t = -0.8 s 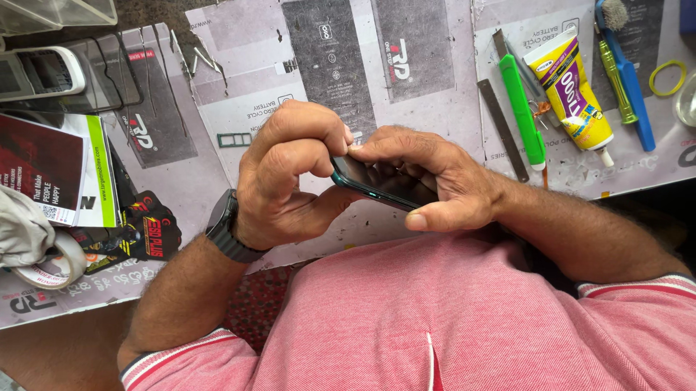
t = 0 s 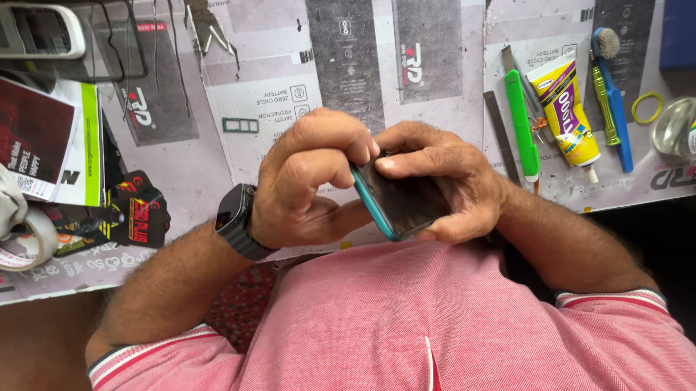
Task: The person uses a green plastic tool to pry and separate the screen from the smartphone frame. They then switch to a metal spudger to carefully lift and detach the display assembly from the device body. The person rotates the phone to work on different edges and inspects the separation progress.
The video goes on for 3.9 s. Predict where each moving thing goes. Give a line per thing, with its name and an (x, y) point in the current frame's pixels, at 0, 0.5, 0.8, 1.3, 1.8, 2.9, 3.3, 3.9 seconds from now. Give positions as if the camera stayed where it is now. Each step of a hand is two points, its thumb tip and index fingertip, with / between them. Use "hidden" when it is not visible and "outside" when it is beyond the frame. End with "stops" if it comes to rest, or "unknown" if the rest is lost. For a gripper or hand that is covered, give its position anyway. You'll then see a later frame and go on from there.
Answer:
teal smartphone with black screen: (400, 199) (401, 199) (400, 196) (392, 189) (398, 188) (422, 210) (421, 209) (428, 189)
left hand: (396, 201)/(345, 178) (394, 203)/(346, 176) (391, 203)/(346, 172) (397, 197)/(344, 153) (397, 192)/(352, 158) (401, 186)/(374, 183) (401, 182)/(377, 182) (398, 169)/(392, 149)
right hand: (428, 235)/(383, 169) (427, 237)/(378, 172) (431, 241)/(379, 172) (434, 233)/(378, 159) (424, 225)/(372, 143) (422, 233)/(383, 146) (424, 228)/(385, 144) (432, 202)/(399, 153)

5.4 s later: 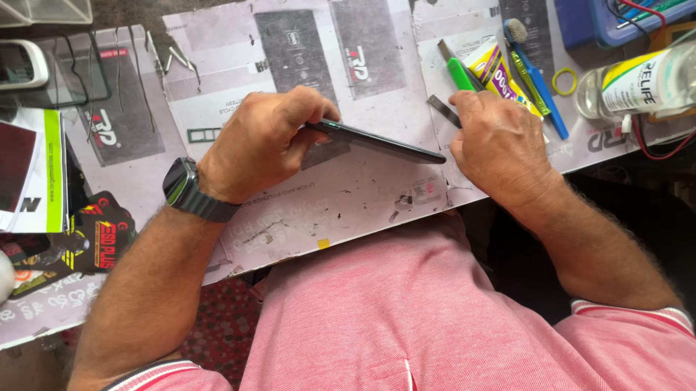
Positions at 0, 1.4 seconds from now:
teal smartphone with black screen: (375, 142) (370, 159)
flat metal spudger: (457, 121) (456, 86)
left hand: (326, 127)/(326, 117) (324, 142)/(320, 125)
right hand: (465, 130)/(459, 101) (414, 109)/(401, 89)

